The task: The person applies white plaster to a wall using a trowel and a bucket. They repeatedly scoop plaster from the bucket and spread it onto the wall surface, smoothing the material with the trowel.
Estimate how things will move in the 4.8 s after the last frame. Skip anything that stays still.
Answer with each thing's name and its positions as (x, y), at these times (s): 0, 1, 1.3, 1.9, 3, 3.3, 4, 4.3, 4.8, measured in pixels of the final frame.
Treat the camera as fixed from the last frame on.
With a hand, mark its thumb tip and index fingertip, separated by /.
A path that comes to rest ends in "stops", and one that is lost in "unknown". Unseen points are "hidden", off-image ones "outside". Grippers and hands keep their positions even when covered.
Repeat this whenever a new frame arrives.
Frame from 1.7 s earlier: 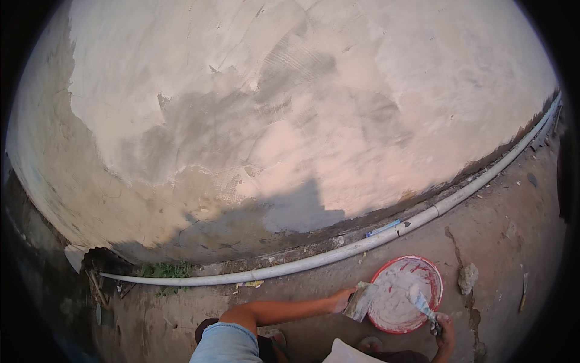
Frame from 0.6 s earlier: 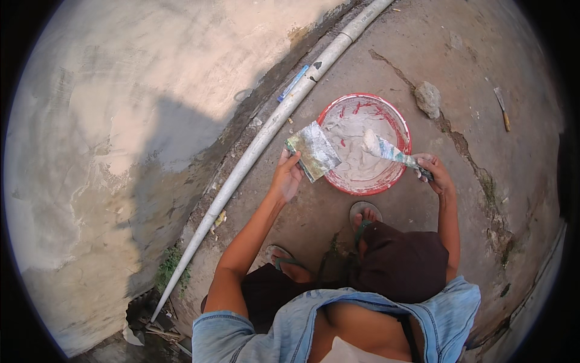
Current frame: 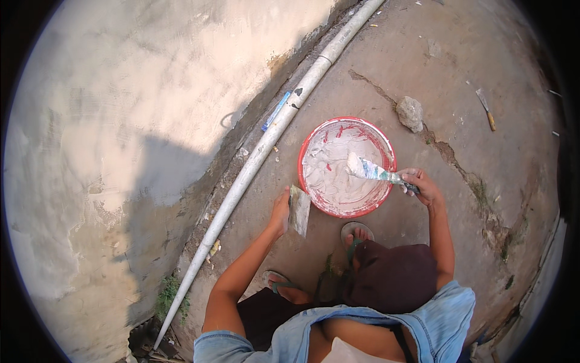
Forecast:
red plaster bucket: (347, 167) (339, 170) (266, 197) hidden hidden hidden hidden hidden hidden
green-handled putty knife: (381, 173) (379, 192) (354, 212) hidden hidden hidden hidden hidden hidden
flat rectangular metal trowel: (299, 211) (297, 227) (246, 265) (86, 349) outside hidden hidden hidden hidden
left hand: (287, 187)/(297, 190) (307, 202)/(311, 197) (249, 241)/(257, 235) (65, 328)/(75, 335) (81, 346)/(86, 346) unknown
right hand: (403, 175)/(395, 177) (401, 195)/(393, 198) (395, 220)/(381, 221) unknown

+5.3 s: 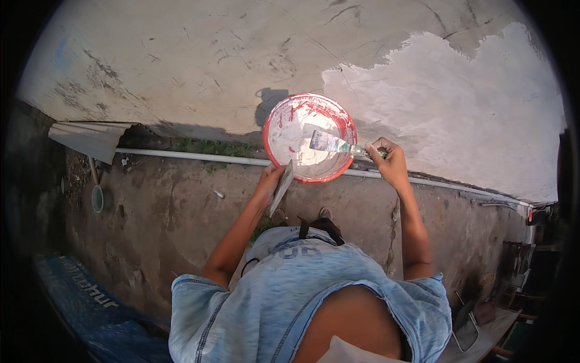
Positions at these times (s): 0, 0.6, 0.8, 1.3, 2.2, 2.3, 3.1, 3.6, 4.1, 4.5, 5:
red plaster bucket: (310, 137) (297, 137) (296, 139) (270, 167) (251, 153) (254, 152) (286, 150) (273, 138) (262, 136) (273, 132) (279, 142)
green-handled putty knife: (339, 145) (323, 154) (323, 156) (281, 182) (268, 156) (271, 155) (301, 158) (288, 147) (274, 146) (285, 144) (292, 153)
flat rectangular metal trowel: (282, 187) (276, 190) (259, 191) (326, 157) (450, 108) (450, 111) (476, 101) hidden hidden outside hidden
left hand: (286, 163)/(287, 165) (278, 168)/(282, 172) (267, 173)/(272, 174) (249, 195)/(249, 195) (243, 187)/(245, 188) (245, 184)/(248, 186) (272, 173)/(276, 171) (259, 160)/(265, 159) (246, 153)/(252, 153) (249, 150)/(255, 149) (258, 159)/(264, 157)
right hand: (368, 143)/(371, 148) (285, 177)/(285, 154) (268, 181)/(266, 166) (336, 146)/(325, 142) (443, 124)/(444, 110) (444, 128)/(447, 113) (482, 106)/(492, 108) unknown

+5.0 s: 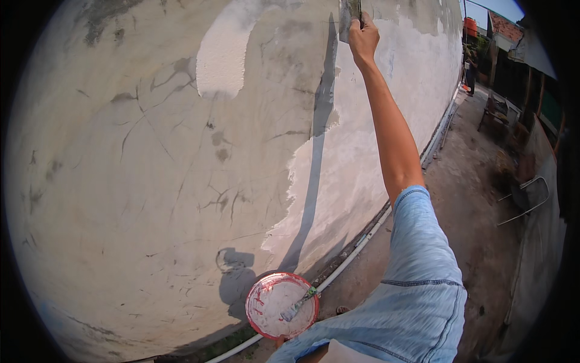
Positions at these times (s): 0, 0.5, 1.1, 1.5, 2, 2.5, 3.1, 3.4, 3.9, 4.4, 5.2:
flat rectangular metal trowel: (350, 18) (254, 85) (268, 59) (297, 19) (247, 89) (281, 69) (343, 29) (259, 93) (312, 73) (362, 63) (352, 50)
right hand: (352, 22)/(352, 9) (282, 92)/(271, 73) (281, 76)/(273, 60) (302, 22)/(302, 7) (268, 90)/(261, 73) (281, 90)/(278, 64) (347, 32)/(347, 24) (276, 104)/(268, 87) (303, 92)/(306, 70) (362, 69)/(363, 58) (352, 59)/(353, 51)

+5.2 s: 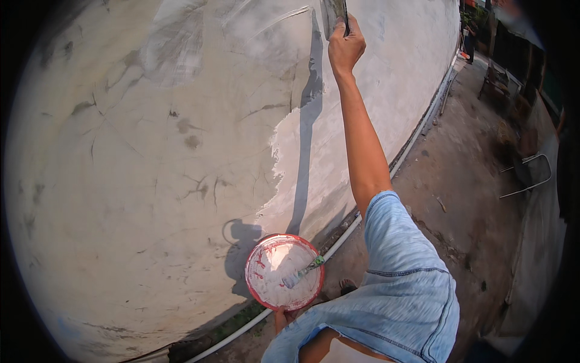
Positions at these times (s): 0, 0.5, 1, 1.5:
flat rectangular metal trowel: (333, 15) (192, 103) outside (163, 78)
right hand: (334, 24)/(335, 16) (228, 101)/(208, 84) outside (203, 82)/(183, 67)

